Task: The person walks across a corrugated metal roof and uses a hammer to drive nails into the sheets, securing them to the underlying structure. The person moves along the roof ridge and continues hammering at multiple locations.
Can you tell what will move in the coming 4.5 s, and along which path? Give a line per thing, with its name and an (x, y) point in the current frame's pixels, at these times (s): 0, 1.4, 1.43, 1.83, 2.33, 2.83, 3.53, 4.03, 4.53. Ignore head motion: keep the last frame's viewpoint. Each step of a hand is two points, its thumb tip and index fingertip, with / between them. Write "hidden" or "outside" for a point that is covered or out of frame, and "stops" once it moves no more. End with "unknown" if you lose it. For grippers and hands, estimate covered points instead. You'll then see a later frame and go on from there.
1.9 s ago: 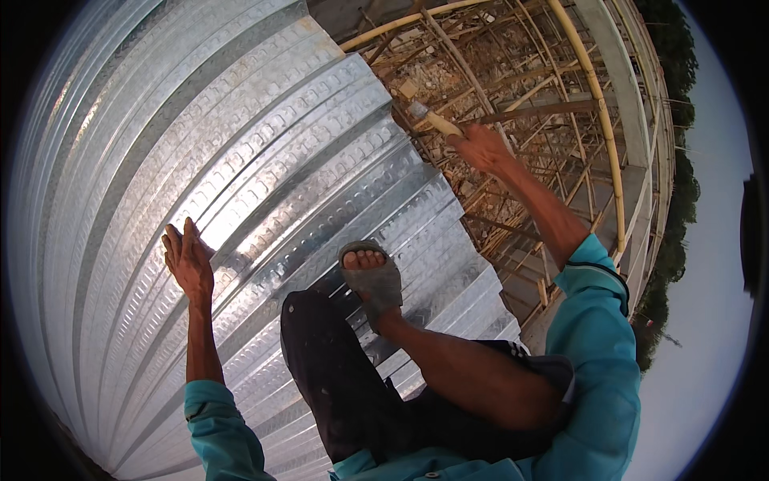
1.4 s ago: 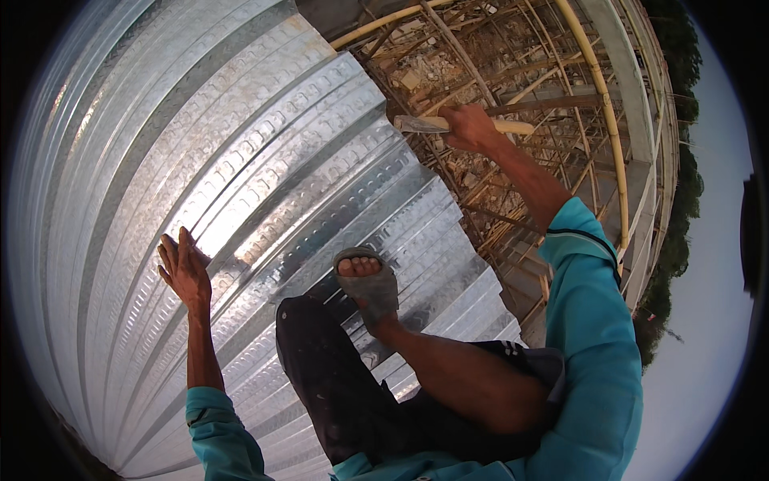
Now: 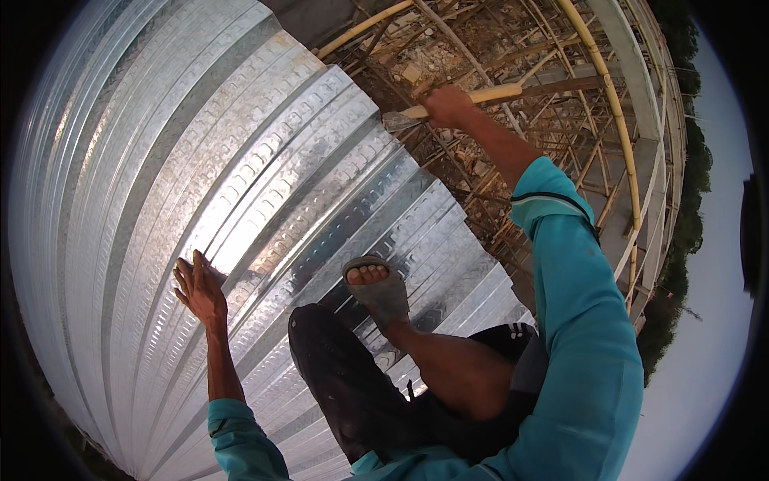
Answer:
wooden-handled hatchet hammer: (435, 107) (422, 129) (424, 130) (416, 152) (354, 202) (496, 349) (461, 425) (539, 349) (546, 406)
left hand: (203, 265)/(194, 249) (208, 269)/(199, 252) (208, 269)/(199, 252) (216, 274)/(209, 257) (266, 320)/(263, 313) (295, 338)/(289, 328) (339, 344)/(332, 334) (357, 357)/(350, 349) (420, 405)/(411, 399)
right hand: (435, 122)/(430, 109) (428, 138)/(425, 126) (428, 138)/(424, 126) (411, 164)/(415, 150) (369, 228)/(376, 212) (485, 358)/(492, 353) (457, 422)/(457, 423) (535, 356)/(539, 350) (535, 419)/(537, 413)

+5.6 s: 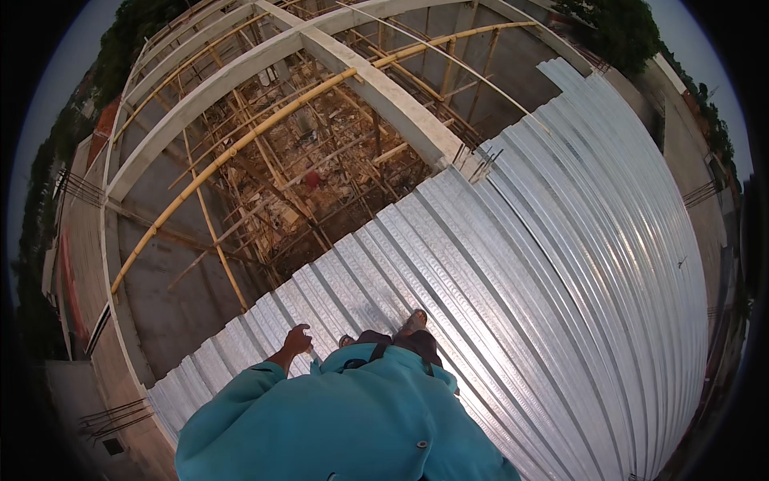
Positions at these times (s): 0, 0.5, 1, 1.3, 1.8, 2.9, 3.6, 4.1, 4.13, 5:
wooden-handled hatchet hammer: hidden (511, 346) (507, 347) (509, 325) (499, 353) (524, 267) (528, 263) (543, 226) (544, 223) (546, 198)
left hand: (309, 337)/(310, 329) (365, 294)/(367, 287) (346, 328)/(347, 321) (361, 292)/(362, 289) (373, 272)/(374, 266) (385, 259)/(384, 254) (398, 234)/(398, 230) (437, 223)/(434, 222) (439, 221)/(437, 220) (454, 218)/(450, 219)
right hand: (451, 369)/(458, 371) (500, 351)/(505, 358) (499, 354)/(509, 356) (498, 332)/(506, 340) (488, 355)/(493, 349) (524, 281)/(526, 282) (527, 278)/(532, 280) (541, 239)/(546, 240) (542, 235)/(548, 236) (549, 210)/(553, 210)

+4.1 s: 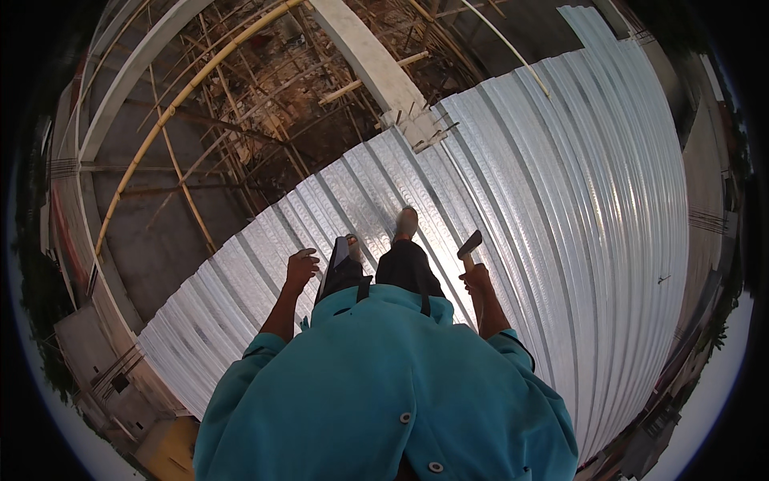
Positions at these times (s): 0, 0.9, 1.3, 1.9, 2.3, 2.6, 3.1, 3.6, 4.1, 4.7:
wooden-handled hatchet hammer: (469, 259) (489, 222) (499, 210) (483, 190) (468, 157) (465, 143) (455, 133) (459, 142) (444, 99) (461, 50)
left hand: (312, 258)/(315, 249) (333, 252)/(333, 248) (333, 257)/(334, 257) (322, 230)/(325, 230) (317, 231)/(319, 234) (320, 222)/(320, 228) (293, 221)/(297, 227) (293, 218)/(300, 226) (297, 237)/(307, 242) (310, 74)/(314, 82)
right hand: (460, 275)/(466, 279) (485, 239)/(491, 241) (496, 228)/(503, 227) (484, 210)/(491, 204) (470, 176)/(479, 172) (469, 164)/(475, 159) (458, 151)/(467, 147) (464, 163)/(471, 157) (448, 116)/(460, 112) (464, 59)/(470, 60)

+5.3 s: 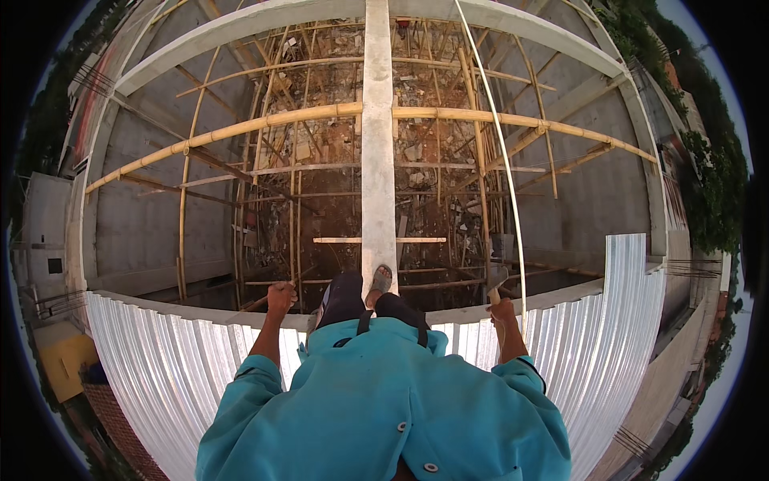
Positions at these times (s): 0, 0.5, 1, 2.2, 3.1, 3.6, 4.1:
wooden-handled hatchet hammer: (495, 293) (476, 250) (487, 175) (460, 91) (463, 49) (438, 24) (439, 24)
left hand: (292, 283)/(294, 288) (303, 258)/(305, 264) (293, 155)/(294, 161) (307, 47)/(308, 52) (334, 28)/(334, 31) (317, 8)/(318, 11) (325, 14)/(324, 15)
right hand: (487, 307)/(492, 311) (473, 266)/(480, 264) (480, 190)/(489, 192) (458, 100)/(466, 104) (458, 52)/(464, 57) (434, 27)/(441, 32) (436, 28)/(441, 30)

